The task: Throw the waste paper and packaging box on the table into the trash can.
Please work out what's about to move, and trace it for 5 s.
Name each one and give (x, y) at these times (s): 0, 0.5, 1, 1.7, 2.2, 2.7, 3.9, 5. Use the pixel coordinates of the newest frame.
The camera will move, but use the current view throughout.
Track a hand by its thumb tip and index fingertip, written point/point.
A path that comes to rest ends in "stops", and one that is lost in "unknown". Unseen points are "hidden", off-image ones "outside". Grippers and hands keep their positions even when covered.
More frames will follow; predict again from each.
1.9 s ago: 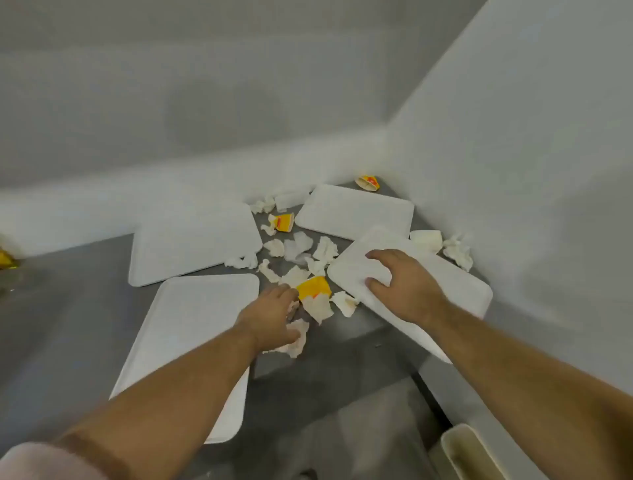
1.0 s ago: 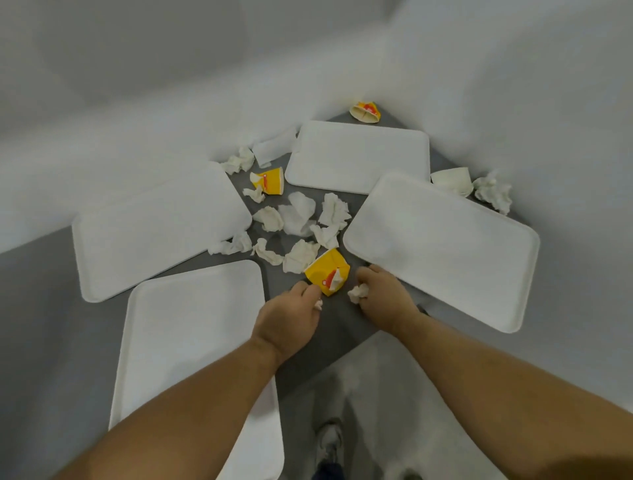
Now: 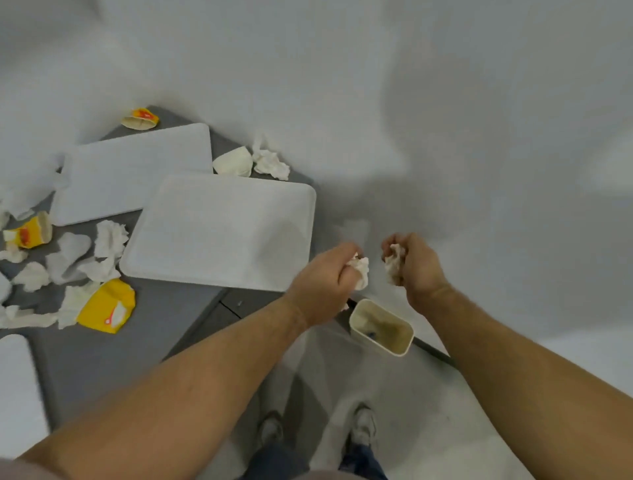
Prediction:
crumpled white tissue wad: (360, 271) (376, 307) (378, 315) (364, 326) stops
crumpled white tissue: (394, 263) (403, 319) (391, 336) hidden hidden hidden hidden hidden
bunch of white tissue scraps: (30, 317) (30, 317) (30, 317) (30, 317) (30, 317) (30, 317) (23, 287) (294, 213)
bunch of crumpled white paper: (91, 252) (91, 252) (91, 252) (91, 252) (91, 252) (91, 252) (74, 268) (364, 214)
left hand: (354, 265)/(358, 269) (377, 302)/(373, 303) (376, 312)/(376, 315) (371, 274)/(375, 280) (163, 245)/(173, 243) (5, 330)/outside (7, 301)/(14, 292) (284, 214)/(278, 214)
right hand: (398, 244)/(383, 253) (400, 318)/(407, 317) (397, 334)/(396, 326) (404, 262)/(397, 260) (249, 194)/(238, 196) (76, 245)/(69, 248) (70, 258)/(72, 257) (354, 206)/(354, 197)

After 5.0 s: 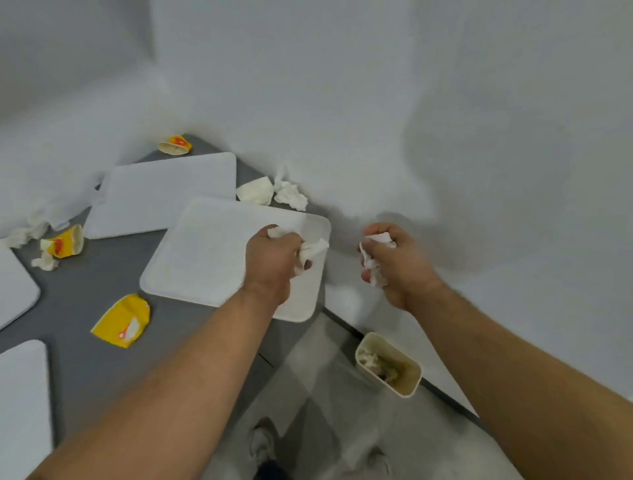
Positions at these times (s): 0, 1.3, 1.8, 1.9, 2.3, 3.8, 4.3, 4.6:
bunch of white tissue scraps: (308, 248) (380, 354) (376, 358) stops
bunch of crumpled white paper: (375, 253) (396, 367) stops
crushed yellow paper cup: (122, 321) (122, 321) (122, 321) (122, 321) (122, 321) (62, 306) (41, 300) (62, 278)
crushed yellow cup with tissue scrap: (64, 243) (64, 243) (64, 243) (64, 243) (64, 243) (46, 239) (66, 262) (111, 228)
left hand: (299, 248)/(293, 248) (377, 357)/(374, 350) (365, 338)/(367, 342) (367, 335)/(368, 341) (315, 338)/(317, 340) (71, 319)/(42, 292) (43, 303)/(37, 298) (71, 290)/(64, 279)
right hand: (365, 246)/(366, 236) (402, 364)/(403, 354) (408, 338)/(402, 338) (409, 329)/(402, 327) (349, 268)/(345, 269) (33, 277)/(35, 262) (74, 273)/(77, 271) (117, 243)/(120, 237)

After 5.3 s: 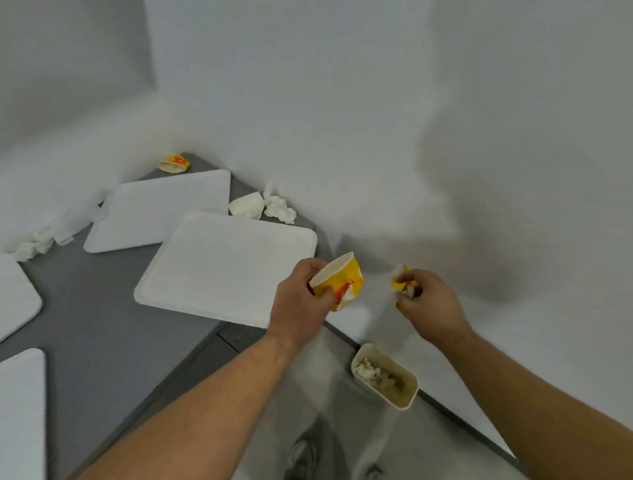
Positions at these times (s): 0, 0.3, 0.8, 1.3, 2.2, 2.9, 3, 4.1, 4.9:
crushed yellow paper cup: (338, 281) (386, 324) (372, 365) stops
crushed yellow cup with tissue scrap: (404, 282) (419, 338) (396, 376) (388, 378) (382, 381) stops
small crumpled white tissue: (33, 245) (33, 245) (33, 245) (33, 245) (33, 245) (33, 245) (33, 245) (13, 249) (36, 228)
white paper slip: (75, 222) (75, 222) (75, 222) (75, 222) (75, 222) (75, 222) (75, 222) (51, 229) (115, 211)
left hand: (334, 289)/(327, 270) (379, 330)/(378, 317) (369, 365)/(363, 359) (369, 374)/(366, 367) (340, 314)/(340, 311) (46, 305)/(34, 293) (33, 292)/(20, 281) outside/(7, 255) (57, 235)/(48, 230)
right hand: (396, 295)/(396, 284) (418, 354)/(412, 341) (396, 383)/(395, 375) (395, 378)/(388, 373) (375, 282)/(369, 280) (131, 256)/(119, 254) (115, 254)/(108, 252) (53, 237)/(59, 229) (118, 210)/(117, 215)

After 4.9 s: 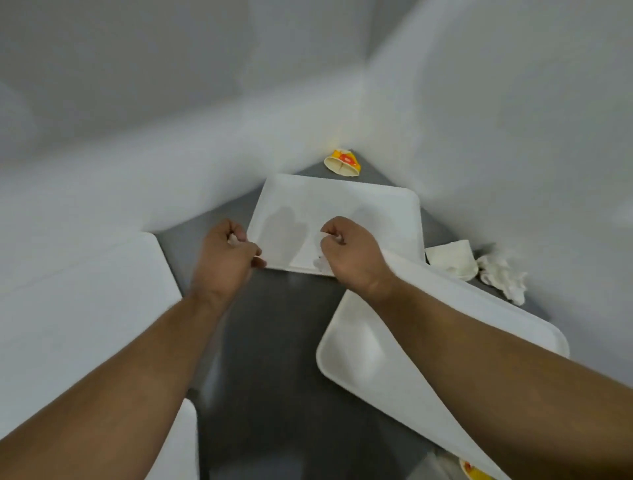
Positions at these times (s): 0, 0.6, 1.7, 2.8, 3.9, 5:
small crumpled white tissue: (234, 240) outside outside outside hidden hidden
white paper slip: (332, 240) outside outside outside hidden hidden
crushed white paper cup: (452, 259) (452, 259) (452, 259) (452, 259) (469, 257) outside
large crumpled white tissue: (502, 276) (502, 276) (502, 276) (502, 276) (502, 274) outside
left hand: (249, 250)/(244, 244) outside outside outside (472, 270)/(447, 245) outside
right hand: (329, 235)/(325, 242) outside outside outside (515, 287)/(495, 268) outside

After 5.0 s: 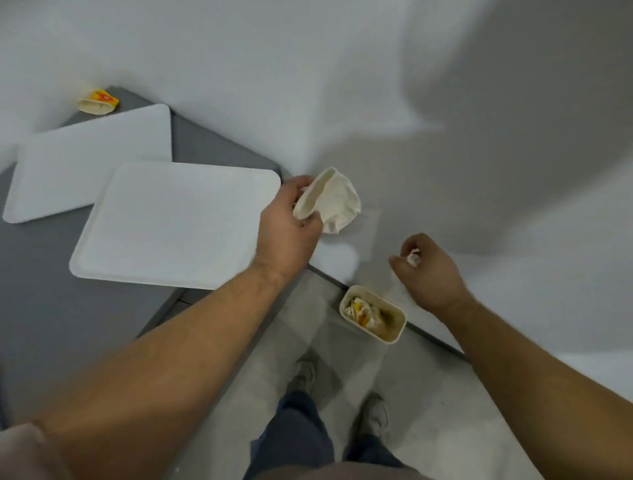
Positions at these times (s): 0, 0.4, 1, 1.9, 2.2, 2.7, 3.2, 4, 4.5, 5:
crushed white paper cup: (329, 201) (362, 290) (359, 309) stops
large crumpled white tissue: (412, 258) (401, 297) (393, 323) (371, 321) stops
flattened yellow paper cup: (98, 102) (98, 102) (98, 102) (98, 102) (98, 102) (98, 102) (98, 102) (104, 94) (143, 93) (304, 198)
left hand: (314, 216)/(320, 184) (351, 299)/(354, 284) (357, 316)/(350, 304) (342, 281)/(346, 278) (274, 241)/(281, 237) (32, 182)/(29, 173) (57, 106)/(41, 96) (91, 99)/(90, 98) (103, 92)/(115, 84) (243, 193)/(257, 190)
right hand: (391, 256)/(398, 258) (403, 299)/(398, 315) (392, 326)/(397, 316) (386, 270)/(380, 268) (335, 216)/(330, 216) (154, 124)/(149, 127) (141, 128)/(136, 128) (157, 128)/(150, 126) (155, 82)/(158, 90) (311, 193)/(313, 181)

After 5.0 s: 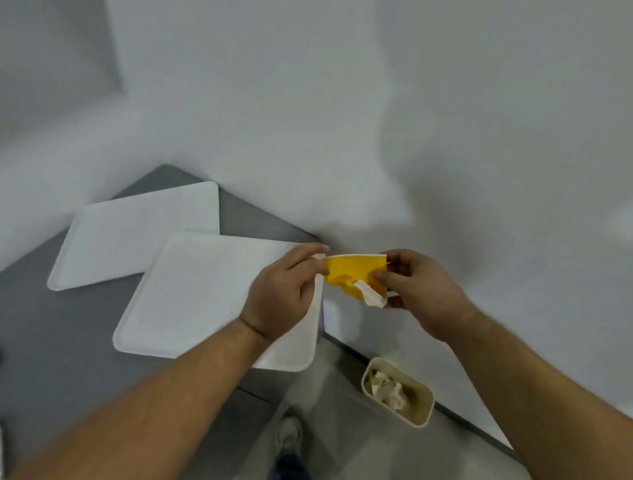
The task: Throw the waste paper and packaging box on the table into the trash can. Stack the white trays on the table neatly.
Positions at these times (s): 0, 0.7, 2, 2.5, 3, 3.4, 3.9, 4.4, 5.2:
flattened yellow paper cup: (357, 277) (433, 403) (410, 403) (410, 403) (410, 403) hidden hidden hidden hidden
left hand: (312, 275)/(325, 273) (393, 381)/(396, 382) (350, 376)/(356, 380) (87, 396)/(88, 383) outside outside outside outside outside
right hand: (375, 277)/(375, 264) (450, 412)/(453, 402) (427, 304)/(425, 302) (243, 304)/(241, 294) outside outside outside (57, 397)/(56, 372) (70, 366)/(65, 356)

